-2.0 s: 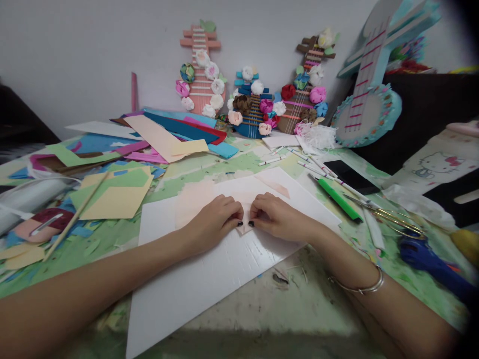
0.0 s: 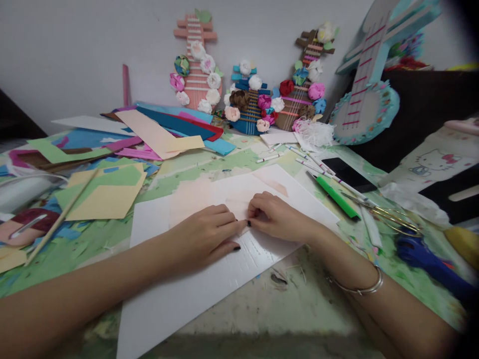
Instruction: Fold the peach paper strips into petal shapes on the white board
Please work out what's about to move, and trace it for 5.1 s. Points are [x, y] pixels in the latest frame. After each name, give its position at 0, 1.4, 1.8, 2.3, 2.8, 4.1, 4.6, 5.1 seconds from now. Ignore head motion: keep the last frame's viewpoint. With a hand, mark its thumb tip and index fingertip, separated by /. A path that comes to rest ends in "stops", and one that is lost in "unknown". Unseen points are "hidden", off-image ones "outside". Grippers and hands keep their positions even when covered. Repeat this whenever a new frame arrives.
left hand: [241, 244]/[247, 233] [241, 278]/[250, 236] [239, 283]/[248, 241] [221, 270]/[241, 237] [221, 269]/[244, 235] [211, 256]/[234, 229] [233, 226]/[235, 183] [231, 223]/[237, 188]
right hand: [252, 220]/[253, 222] [254, 222]/[255, 211] [254, 221]/[256, 211] [258, 227]/[248, 238] [259, 239]/[250, 246] [261, 247]/[251, 249] unknown

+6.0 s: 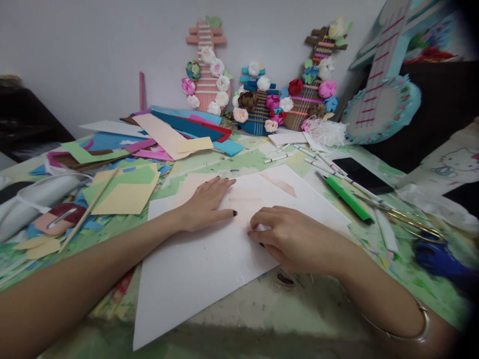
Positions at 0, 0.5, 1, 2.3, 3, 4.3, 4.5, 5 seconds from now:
small folded peach paper piece: [244, 209] [241, 209] [253, 199] [244, 209] stops
left hand: [233, 213]/[235, 182] [219, 208]/[234, 190] [245, 234]/[246, 215] [227, 217]/[237, 225] [238, 219]/[242, 217] [236, 219]/[241, 219] [237, 218]/[242, 221] [241, 222]/[242, 229]

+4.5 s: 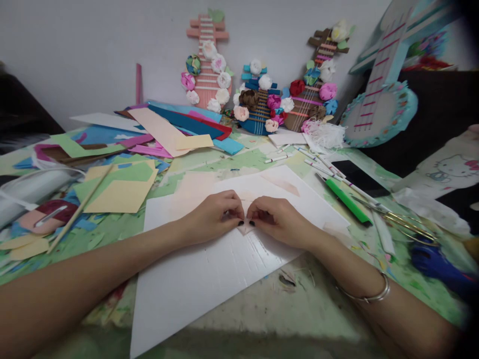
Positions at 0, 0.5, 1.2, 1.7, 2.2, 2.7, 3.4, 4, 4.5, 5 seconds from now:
small folded peach paper piece: [245, 214] [245, 213] [242, 210] [242, 210] [243, 210] [246, 211] [248, 212] [241, 204] stops
left hand: [238, 219]/[243, 222] [243, 223]/[243, 230] [246, 259]/[243, 238] [247, 265]/[250, 243] [244, 270]/[249, 243] [245, 273]/[247, 245] [243, 273]/[252, 240] [230, 242]/[243, 227] [225, 247]/[243, 227] [213, 229]/[225, 220]
right hand: [257, 220]/[249, 222] [258, 220]/[246, 226] [256, 220]/[247, 218] [256, 220]/[250, 216] [256, 218]/[252, 214] [260, 222]/[255, 207] [261, 219]/[261, 203] [260, 229]/[242, 230] [256, 231]/[246, 233] [256, 231]/[246, 234]

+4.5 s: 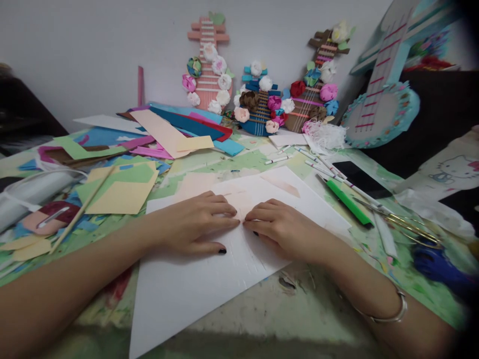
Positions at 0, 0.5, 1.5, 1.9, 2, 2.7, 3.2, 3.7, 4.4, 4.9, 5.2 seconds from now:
left hand: [225, 249]/[243, 229] [213, 231]/[225, 222] [231, 253]/[252, 222] [222, 240]/[234, 226] [221, 225]/[232, 217] [222, 204]/[228, 206] [226, 213]/[229, 218] [229, 209]/[226, 214] [226, 209]/[225, 214] [227, 210]/[233, 211] [227, 213]/[235, 218]
right hand: [256, 232]/[246, 235] [256, 233]/[246, 235] [267, 222]/[252, 226] [269, 220]/[258, 226] [270, 218]/[261, 224] [257, 214]/[250, 213] [261, 214]/[255, 216] [259, 215]/[258, 216] [259, 213]/[259, 217] [259, 212]/[258, 213] [259, 213]/[248, 215]

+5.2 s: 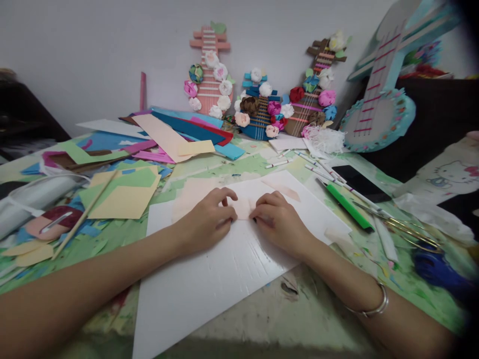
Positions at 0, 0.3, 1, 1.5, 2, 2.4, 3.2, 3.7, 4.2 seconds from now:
small folded peach paper piece: [243, 207] [243, 208] [244, 209] [244, 209] [242, 212] [247, 217] [250, 215] [248, 217] [248, 213]
right hand: [261, 218]/[250, 220] [258, 223]/[251, 229] [264, 226]/[256, 230] [268, 225]/[263, 233] [263, 237]/[248, 240] [279, 211]/[255, 205] [254, 222]/[255, 230] [254, 227]/[252, 218] [264, 213]/[258, 219]

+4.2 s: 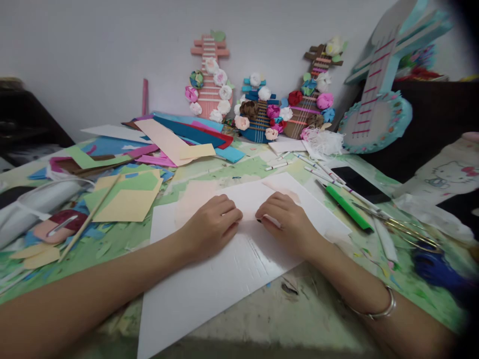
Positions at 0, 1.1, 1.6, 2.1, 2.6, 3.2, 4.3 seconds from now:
left hand: [237, 218]/[240, 223] [234, 220]/[232, 226] [232, 223]/[231, 226] [230, 223]/[234, 223] [233, 221]/[232, 224] [232, 224]/[230, 227] [232, 222]/[240, 226]

